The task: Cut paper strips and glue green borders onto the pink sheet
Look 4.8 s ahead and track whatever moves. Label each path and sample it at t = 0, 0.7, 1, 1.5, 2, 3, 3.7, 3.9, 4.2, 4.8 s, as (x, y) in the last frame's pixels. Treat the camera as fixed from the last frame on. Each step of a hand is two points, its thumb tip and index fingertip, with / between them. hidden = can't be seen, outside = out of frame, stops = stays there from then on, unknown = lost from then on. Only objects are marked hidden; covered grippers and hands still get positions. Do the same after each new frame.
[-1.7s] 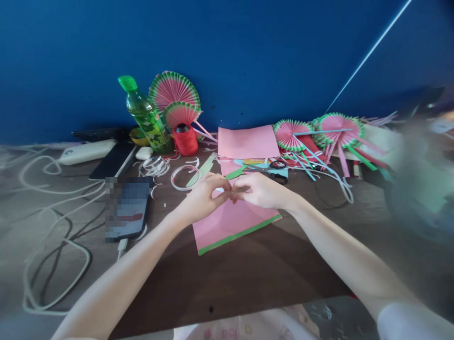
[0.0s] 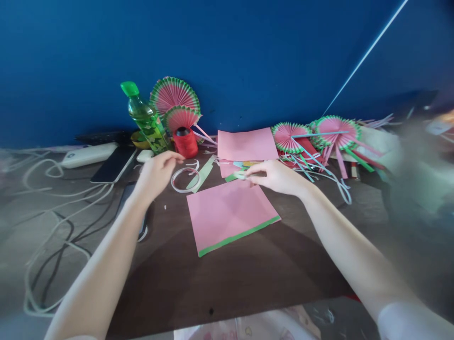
pink paper sheet with green border: (231, 213) (231, 213) (233, 214) (239, 205) stops
pale green paper strip: (240, 176) (223, 208) (222, 208) (232, 200) (232, 202) (234, 206) (234, 203) (234, 203) (235, 205) (234, 214)
left hand: (177, 161)/(186, 160) (217, 216)/(210, 214) (212, 216)/(207, 216) (218, 200)/(217, 202) (214, 211)/(219, 204) (210, 216)/(218, 206) (210, 210)/(216, 204) (209, 212)/(218, 199) (210, 214)/(212, 207) (204, 219)/(209, 207)
right hand: (247, 180)/(241, 184) (235, 206)/(235, 203) (245, 202)/(250, 204) (255, 199)/(256, 203) (258, 201)/(263, 204) (263, 199)/(269, 201) (265, 200)/(273, 200) (267, 200)/(275, 201) (269, 199)/(279, 201) (268, 211)/(280, 212)

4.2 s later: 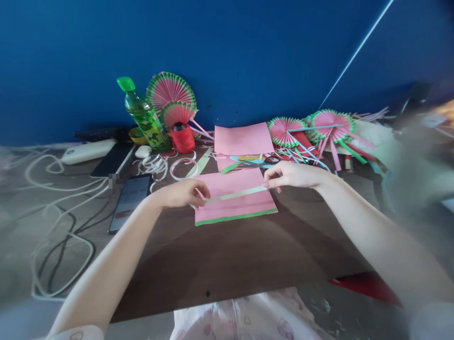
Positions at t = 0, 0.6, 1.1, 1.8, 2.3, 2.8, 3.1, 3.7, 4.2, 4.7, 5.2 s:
pale green paper strip: (230, 196) (229, 206) (232, 213) stops
left hand: (206, 205)/(208, 199) (200, 210)/(206, 200) (202, 215)/(199, 220) (205, 218)/(202, 221) (203, 218)/(202, 221) (203, 219)/(202, 222) (203, 219)/(202, 221) (202, 219)/(200, 220) (204, 219)/(196, 220) (196, 219)/(189, 218) (193, 204)/(204, 202)
right hand: (262, 190)/(272, 192) (261, 201)/(273, 203) (266, 208)/(276, 211) (270, 208)/(275, 213) (272, 208)/(275, 213) (270, 208)/(276, 213) (269, 209)/(276, 213) stops

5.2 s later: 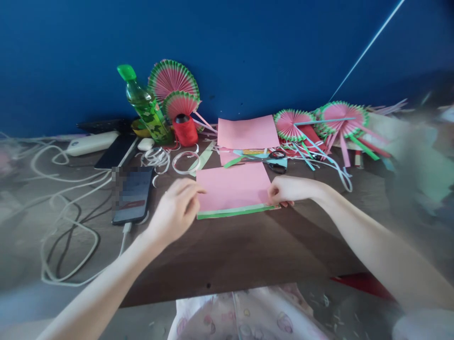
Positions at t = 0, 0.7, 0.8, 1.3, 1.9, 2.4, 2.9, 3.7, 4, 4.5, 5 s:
pale green paper strip: (235, 208) (236, 208) (235, 208) (237, 208) (239, 207) (246, 206) (248, 206) (247, 208) (240, 217) stops
left hand: (195, 197)/(206, 195) (207, 234)/(220, 212) (209, 233)/(220, 211) (223, 225)/(225, 210) (229, 227)/(229, 205) (241, 233)/(246, 206) (242, 233)/(247, 207) (243, 233)/(247, 207) (243, 235)/(245, 207) (238, 238)/(238, 206) (220, 240)/(221, 209)
right hand: (270, 205)/(280, 207) (267, 205)/(278, 208) (268, 205)/(278, 208) (269, 204)/(278, 207) (268, 205)/(278, 208) (268, 207)/(278, 208) (269, 205)/(279, 209) (272, 202)/(291, 203) (253, 198)/(260, 195) (254, 202)/(241, 185) (258, 198)/(246, 183)

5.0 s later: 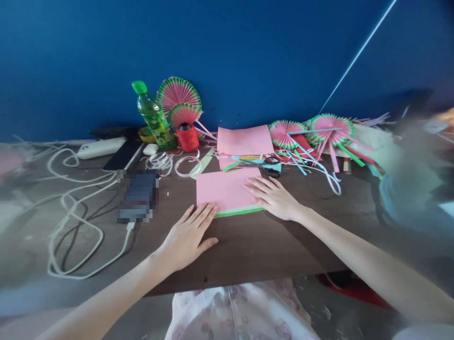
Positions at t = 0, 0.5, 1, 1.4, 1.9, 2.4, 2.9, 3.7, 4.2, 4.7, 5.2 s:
long green paper strip: (231, 166) (231, 166) (231, 166) (232, 147) (229, 159) (217, 157) (211, 158) (210, 154) (217, 155) stops
black-handled scissors: (266, 161) (266, 161) (266, 161) (263, 160) (259, 159) (256, 159) (257, 159) (242, 155) (228, 162) stops
left hand: (217, 238)/(219, 209) (212, 230)/(220, 212) (209, 225)/(218, 214) (209, 179)/(214, 174) (231, 161)/(228, 164) (219, 160)/(215, 160) (213, 157)/(211, 159) (209, 153)/(208, 155) (215, 155)/(213, 156) (218, 155)/(214, 158) (219, 155)/(215, 159)
right hand: (254, 200)/(243, 185) (253, 199)/(242, 185) (242, 168)/(233, 161) (230, 146)/(231, 154) (225, 152)/(226, 154) (267, 165)/(259, 161) (274, 169)/(261, 162) (242, 166)/(239, 162) (222, 169)/(221, 166) (220, 169)/(219, 165) (220, 171)/(222, 167)

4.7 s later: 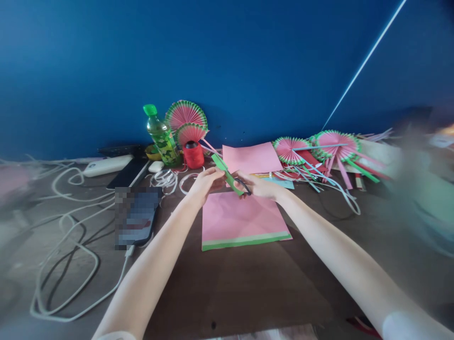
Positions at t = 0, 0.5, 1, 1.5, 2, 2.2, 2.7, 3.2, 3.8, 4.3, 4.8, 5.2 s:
long green paper strip: (226, 174) (226, 174) (226, 177) (226, 179) (228, 180) (228, 182) (224, 179) (221, 174) (217, 170) (228, 171) (237, 190) (220, 166)
black-handled scissors: (238, 181) (236, 182) (235, 184) (234, 184) (233, 183) (233, 183) (235, 175) (235, 172) (237, 168) (247, 165) (241, 166) (233, 179)
left hand: (227, 173)/(222, 176) (228, 172)/(224, 176) (222, 172)/(220, 174) (222, 171)/(220, 174) (223, 172)/(222, 175) (223, 171)/(222, 176) (216, 169)/(216, 172) (212, 170)/(213, 168) (223, 174)/(217, 164) (231, 177)/(233, 171) (239, 179)/(233, 182) (219, 164)/(214, 168)
right hand: (230, 188)/(228, 183) (229, 189)/(231, 184) (226, 189)/(232, 186) (226, 192)/(231, 187) (226, 188)/(230, 187) (226, 189)/(231, 187) (229, 182)/(230, 179) (232, 177)/(230, 175) (234, 182)/(234, 171) (236, 168)/(243, 166) (233, 174)/(239, 164) (233, 183)/(232, 183)

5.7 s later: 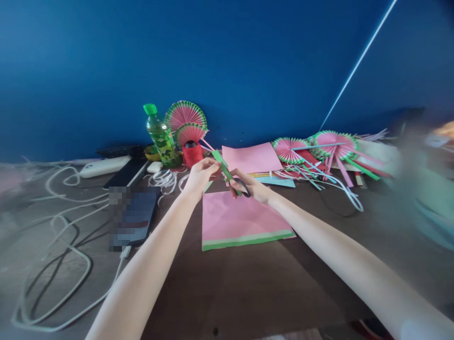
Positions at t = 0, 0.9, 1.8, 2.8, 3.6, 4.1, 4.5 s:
long green paper strip: (223, 166) (225, 169) (226, 173) (237, 187) (236, 200) stops
black-handled scissors: (233, 179) (234, 179) (233, 181) hidden (278, 176) stops
short green paper piece: hidden hidden hidden (220, 175) (216, 193) stops
white tape roll: (186, 184) (186, 184) (186, 184) (186, 184) (198, 180) (195, 171) (222, 174)
left hand: (222, 164)/(219, 167) (227, 165)/(222, 169) (225, 168)/(221, 171) (233, 181)/(226, 181) (208, 190)/(204, 187) (198, 171)/(198, 167) (224, 172)/(225, 168)

